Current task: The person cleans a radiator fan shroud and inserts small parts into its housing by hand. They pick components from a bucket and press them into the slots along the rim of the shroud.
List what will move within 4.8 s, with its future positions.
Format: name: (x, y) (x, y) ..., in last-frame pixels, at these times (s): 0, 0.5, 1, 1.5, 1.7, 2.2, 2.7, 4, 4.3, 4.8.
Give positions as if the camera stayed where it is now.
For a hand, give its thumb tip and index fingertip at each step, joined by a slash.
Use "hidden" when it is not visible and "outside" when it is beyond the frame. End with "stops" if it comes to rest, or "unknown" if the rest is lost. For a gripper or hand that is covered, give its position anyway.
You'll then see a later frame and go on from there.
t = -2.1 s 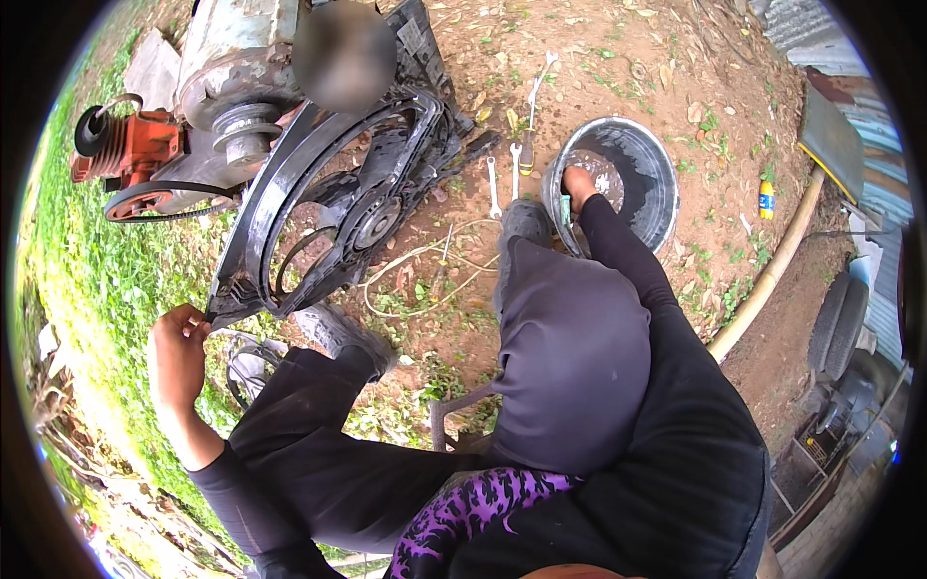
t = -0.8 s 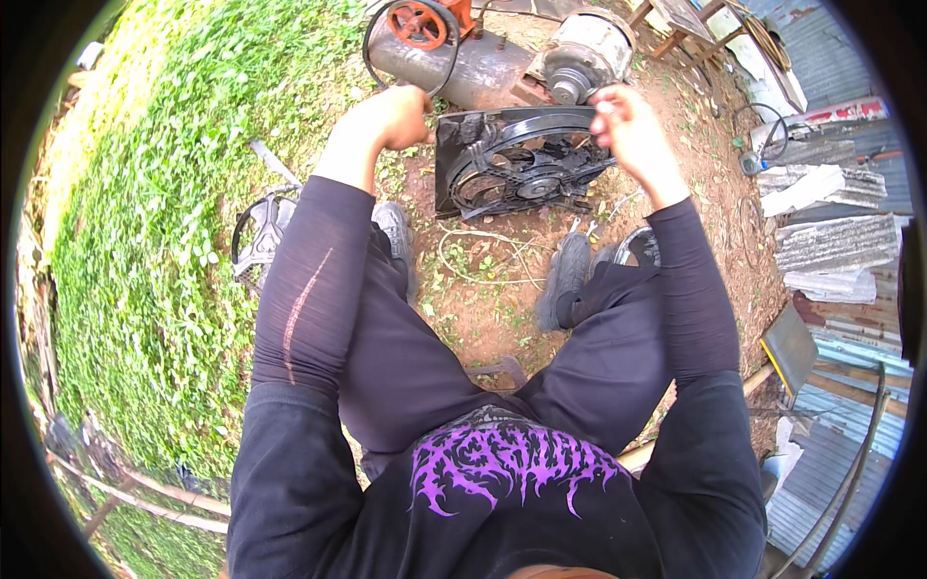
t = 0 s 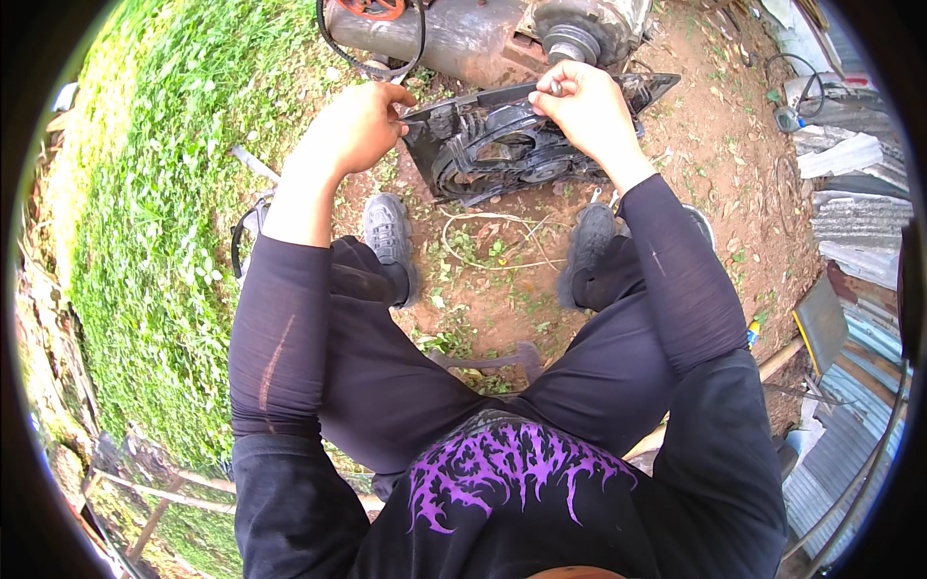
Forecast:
small thin metal tool: (552, 87) (498, 110) (500, 97) (544, 86) (552, 91) (528, 81) (502, 71) (505, 111) (501, 98) (494, 109)
right hand: (534, 99)/(542, 95) (514, 104)/(518, 103) (516, 90)/(517, 88) (528, 67)/(539, 68) (536, 87)/(546, 91) (512, 97)/(511, 96) (524, 77)/(519, 72) (522, 102)/(520, 101) (520, 93)/(517, 93) (513, 99)/(511, 99)

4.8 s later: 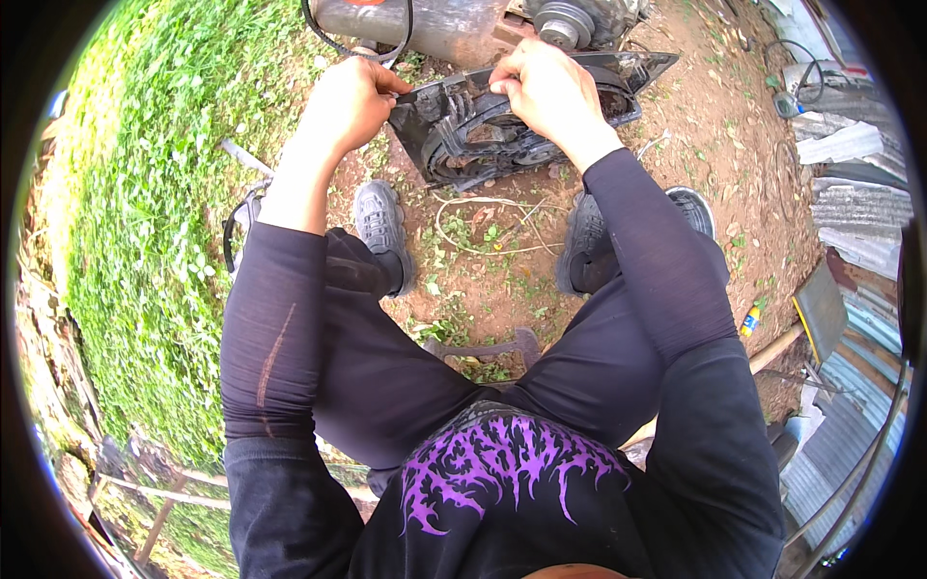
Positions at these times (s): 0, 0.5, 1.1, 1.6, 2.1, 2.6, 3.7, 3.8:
small thin metal tool: (484, 90) (489, 50) (491, 77) (490, 90) (490, 68) (495, 92) (490, 91) (489, 88)
right hand: (503, 79)/(502, 79) (508, 56)/(507, 51) (509, 71)/(507, 69) (511, 79)/(511, 77) (516, 67)/(512, 67) (510, 86)/(509, 86) (510, 81)/(511, 78) (510, 78)/(511, 75)

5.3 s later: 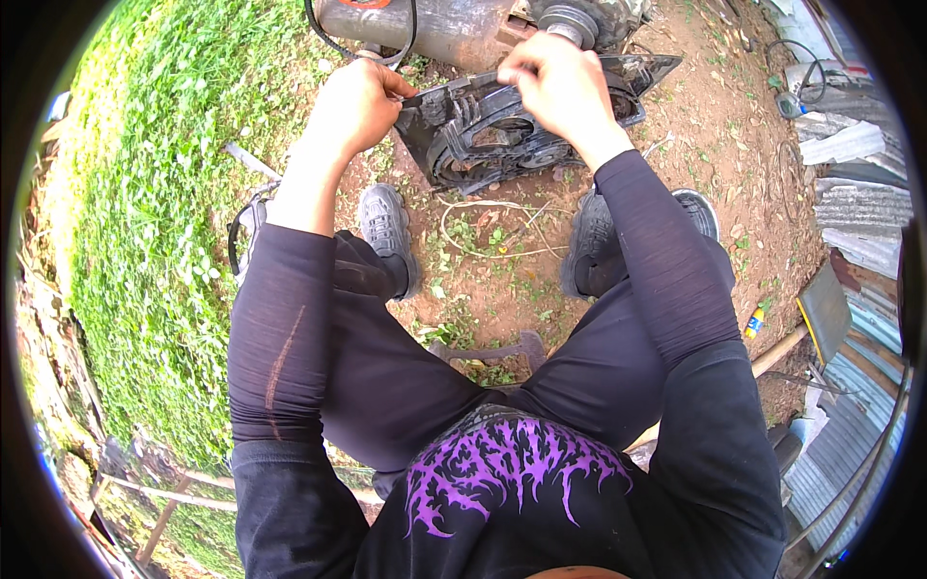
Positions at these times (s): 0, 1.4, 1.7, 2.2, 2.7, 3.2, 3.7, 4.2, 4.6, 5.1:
small thin metal tool: hidden (476, 113) (478, 117) (476, 102) (486, 115) (480, 119) (473, 117) (480, 106) (504, 99) (502, 79)
right hand: (515, 63)/(515, 63) (493, 109)/(497, 107) (498, 115)/(507, 113) (482, 120)/(493, 115) (492, 130)/(484, 143) (475, 144)/(463, 155) (472, 136)/(459, 148) (487, 119)/(474, 136) (525, 116)/(523, 119) (527, 79)/(521, 83)

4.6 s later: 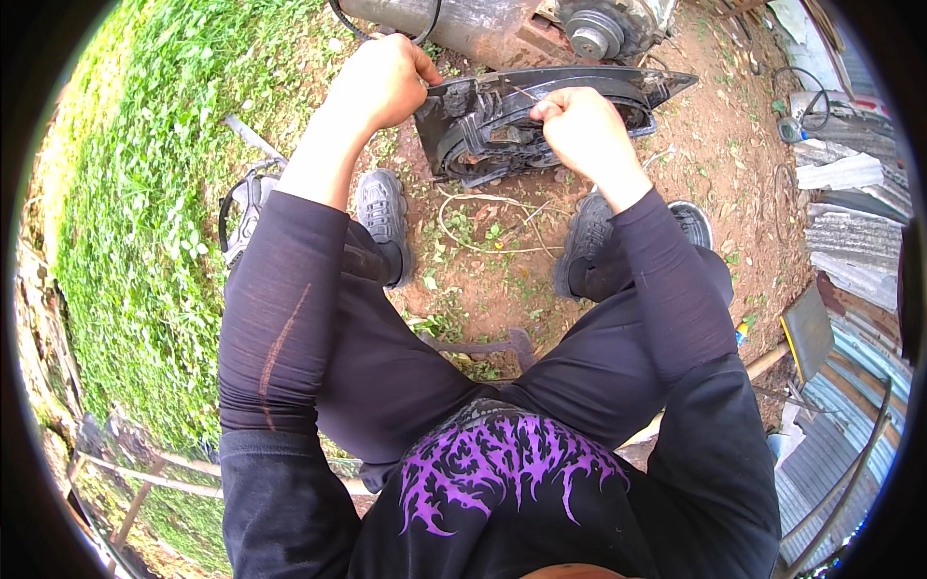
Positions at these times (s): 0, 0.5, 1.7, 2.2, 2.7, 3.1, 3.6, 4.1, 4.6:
black plastic radiator fan shroud: (527, 120) (523, 124) (522, 124) (548, 122) (567, 117) (563, 111) (541, 123) (545, 123) (549, 108)
small thin metal tool: (527, 96) (529, 75) (538, 38) (823, 178) (705, 227) (648, 249) hidden hidden hidden
left hand: (410, 87)/(435, 80) (417, 88)/(430, 74) (414, 88)/(430, 74) (459, 89)/(439, 70) (469, 86)/(446, 74) (469, 92)/(451, 76) (482, 91)/(470, 68) (490, 89)/(487, 66) (439, 92)/(440, 71)
right hand: (546, 115)/(543, 117) (554, 79)/(546, 82) (555, 48)/(559, 41) (806, 180)/(798, 171) (644, 242)/(637, 240) (659, 243)/(660, 232) (583, 50)/(547, 54) (571, 54)/(545, 47) (518, 132)/(521, 85)

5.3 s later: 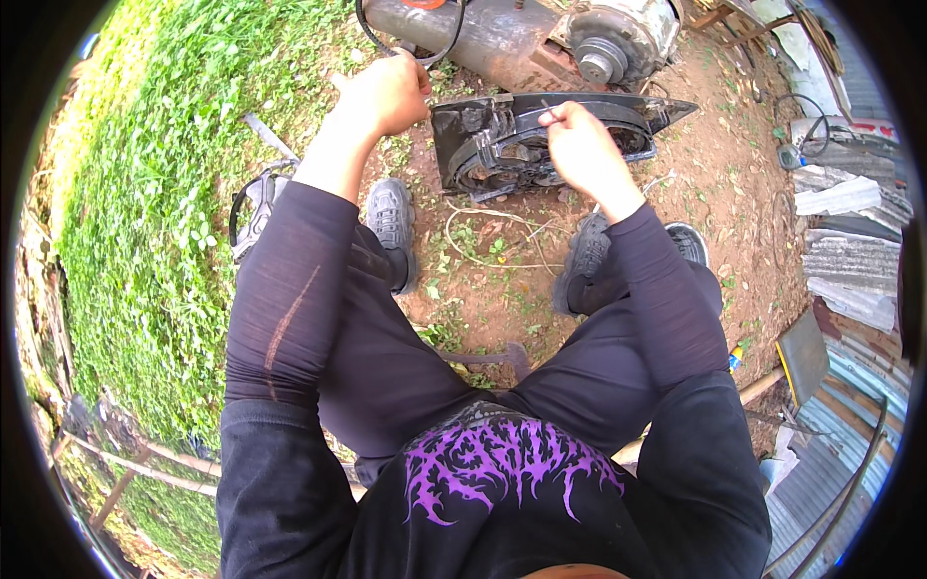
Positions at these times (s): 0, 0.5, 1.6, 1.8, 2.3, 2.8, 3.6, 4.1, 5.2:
small thin metal tool: (545, 106) (550, 114) (518, 136) (512, 128) (498, 122) (498, 124) (512, 109) (502, 136) (492, 118)
left hand: (420, 114)/(422, 90) (450, 96)/(452, 89) stops
right hand: (553, 126)/(550, 121) (573, 124)/(564, 120) (537, 134)/(541, 140) (525, 139)/(529, 144) (497, 137)/(486, 158) (496, 129)/(483, 145) (509, 120)/(495, 145) (508, 137)/(500, 158) (487, 132)/(479, 163)

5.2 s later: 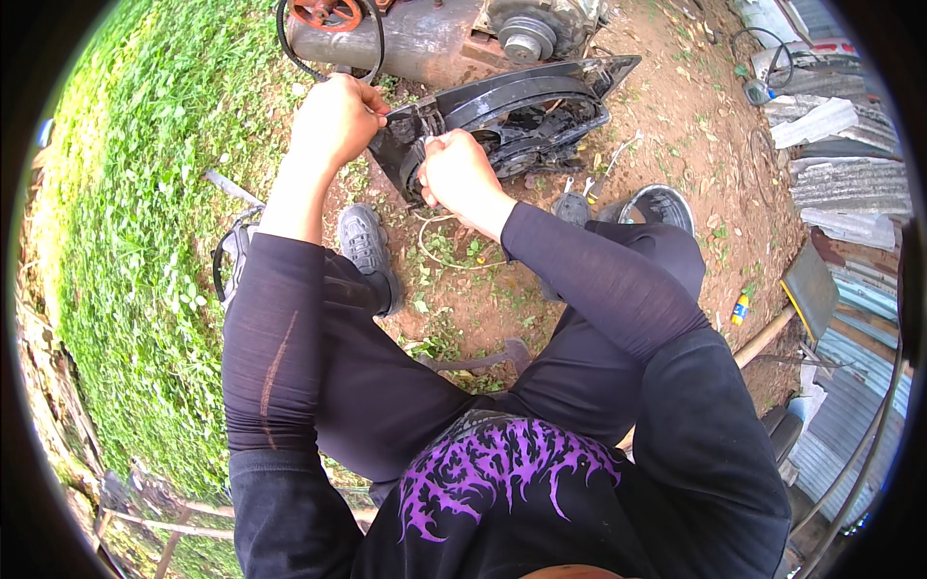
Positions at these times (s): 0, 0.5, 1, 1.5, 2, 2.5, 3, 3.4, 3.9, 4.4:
left hand: (377, 121)/(379, 107) (378, 120)/(379, 110) (380, 122)/(380, 113) (380, 119)/(381, 110) (380, 120)/(381, 108) (382, 122)/(381, 113) (385, 124)/(384, 114) (384, 121)/(382, 111) (382, 117)/(383, 104) (418, 117)/(413, 112)
right hand: (424, 143)/(422, 176) (431, 135)/(430, 161) (434, 150)/(433, 169) (439, 135)/(440, 151) (437, 138)/(441, 151) (433, 148)/(438, 157) (433, 140)/(436, 154) (431, 146)/(435, 152) (428, 152)/(427, 159) (512, 91)/(510, 93)

